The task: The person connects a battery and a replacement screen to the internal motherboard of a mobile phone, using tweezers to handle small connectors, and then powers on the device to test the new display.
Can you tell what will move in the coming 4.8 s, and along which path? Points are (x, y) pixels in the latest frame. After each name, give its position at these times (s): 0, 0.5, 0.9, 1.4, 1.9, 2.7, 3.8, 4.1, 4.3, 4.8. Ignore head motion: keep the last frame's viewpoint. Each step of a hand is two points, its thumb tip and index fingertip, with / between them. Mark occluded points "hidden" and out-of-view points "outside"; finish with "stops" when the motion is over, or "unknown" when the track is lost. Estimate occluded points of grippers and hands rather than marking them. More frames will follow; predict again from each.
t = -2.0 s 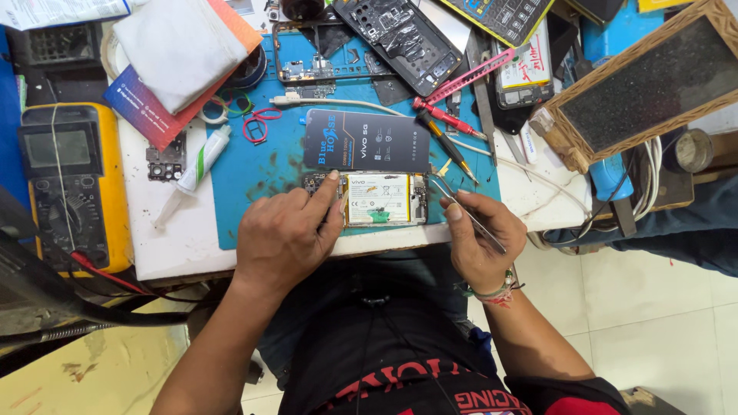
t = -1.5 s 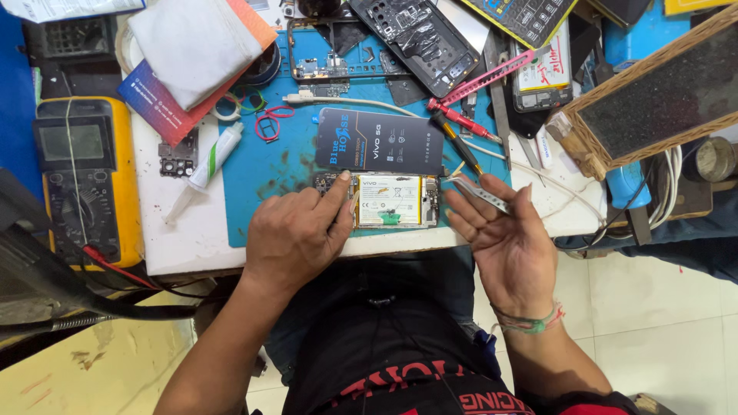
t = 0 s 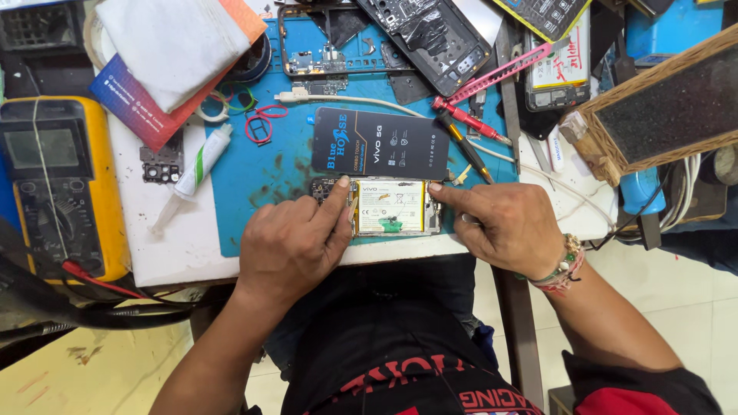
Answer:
left hand: (345, 210)/(345, 180) (347, 206)/(346, 176) (346, 207)/(345, 174) (346, 205)/(344, 174) (346, 207)/(345, 174) (358, 216)/(348, 182) (365, 222)/(346, 188) (367, 227)/(347, 189) stops
right hand: (463, 216)/(438, 190) (457, 214)/(446, 192) (455, 208)/(448, 196) (452, 210)/(449, 197) (448, 210)/(449, 197) stops

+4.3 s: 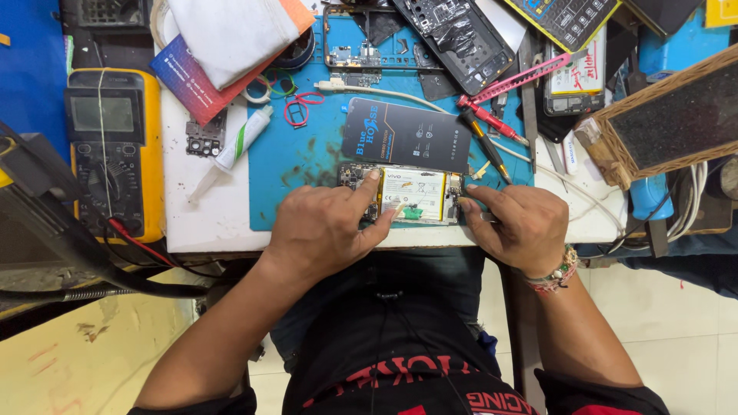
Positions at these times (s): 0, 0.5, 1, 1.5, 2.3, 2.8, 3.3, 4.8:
white charging cable: hidden hidden hidden hidden hidden (398, 266) (453, 291) (460, 204)
left hand: (389, 211)/(373, 174) (390, 214)/(372, 172) (388, 213)/(371, 172) (387, 218)/(370, 174) (377, 212)/(368, 176) (390, 277)/(386, 264) (413, 300)/(414, 281) (449, 224)/(442, 182)
right hand: (467, 200)/(474, 189) (466, 198)/(473, 188) (466, 198)/(472, 188) (478, 199)/(478, 187) (398, 256)/(395, 249) (418, 277)/(409, 261) (507, 300)/(496, 288) (473, 203)/(474, 192)

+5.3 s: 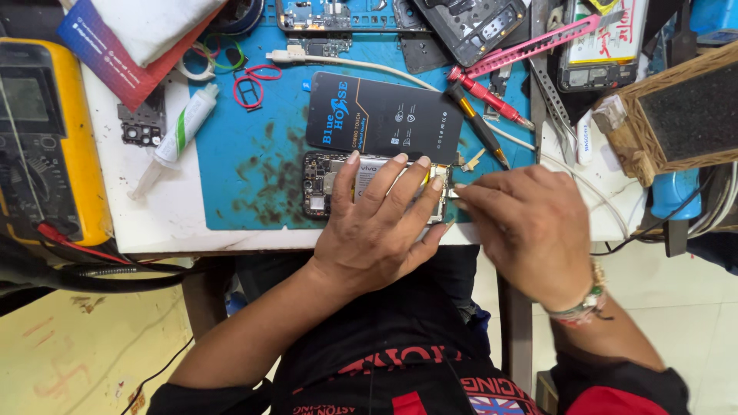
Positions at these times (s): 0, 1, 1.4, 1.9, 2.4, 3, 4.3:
white charging cable: (454, 194) (496, 205) stops
left hand: (442, 227)/(437, 179) (374, 229)/(346, 172) (375, 228)/(345, 170) (375, 228)/(346, 171) (374, 228)/(346, 168) (370, 221)/(336, 188) (369, 224)/(330, 218)
right hand: (473, 206)/(465, 194) (397, 243)/(394, 238) (397, 241)/(394, 234) (396, 242)/(393, 234) (397, 240)/(393, 232) (401, 245)/(394, 228) (396, 248)/(394, 229)

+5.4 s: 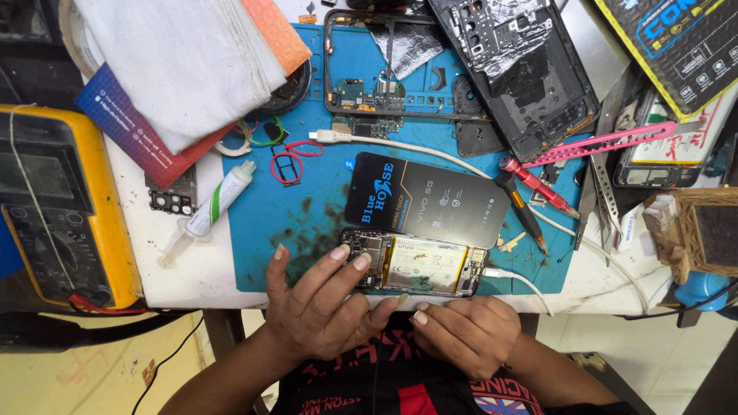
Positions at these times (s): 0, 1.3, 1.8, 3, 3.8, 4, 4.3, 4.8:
left hand: (393, 299)/(354, 302) (391, 276)/(361, 247) (384, 282)/(357, 273) (380, 280)/(349, 281) stops
right hand: (418, 316)/(421, 309) (482, 309)/(490, 313) (552, 217)/(564, 203) (560, 206)/(570, 198) stops

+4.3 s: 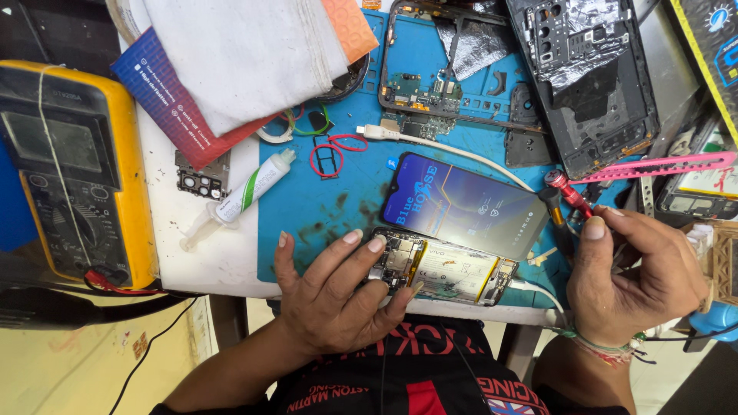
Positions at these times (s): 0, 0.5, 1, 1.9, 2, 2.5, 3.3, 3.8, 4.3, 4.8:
right hand: (598, 223)/(608, 216) (598, 225)/(610, 218) (598, 226)/(608, 215) (558, 262)/(575, 254) (525, 276)/(542, 256) (453, 302)/(479, 211) (457, 292)/(477, 234) (451, 297)/(468, 228) (457, 290)/(493, 205) (463, 287)/(498, 214)

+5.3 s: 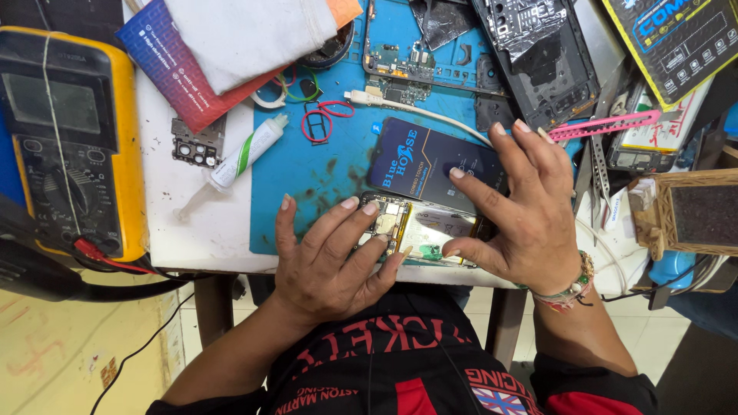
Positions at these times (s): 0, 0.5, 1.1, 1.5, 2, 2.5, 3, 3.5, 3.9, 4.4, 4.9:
right hand: (439, 253)/(455, 173) (440, 255)/(457, 176) (445, 248)/(471, 180) (436, 260)/(454, 175) (442, 256)/(460, 188) (435, 263)/(451, 192) (449, 231)/(474, 177) (454, 244)/(483, 201) (455, 240)/(492, 199) (447, 247)/(480, 186) (442, 254)/(476, 173)

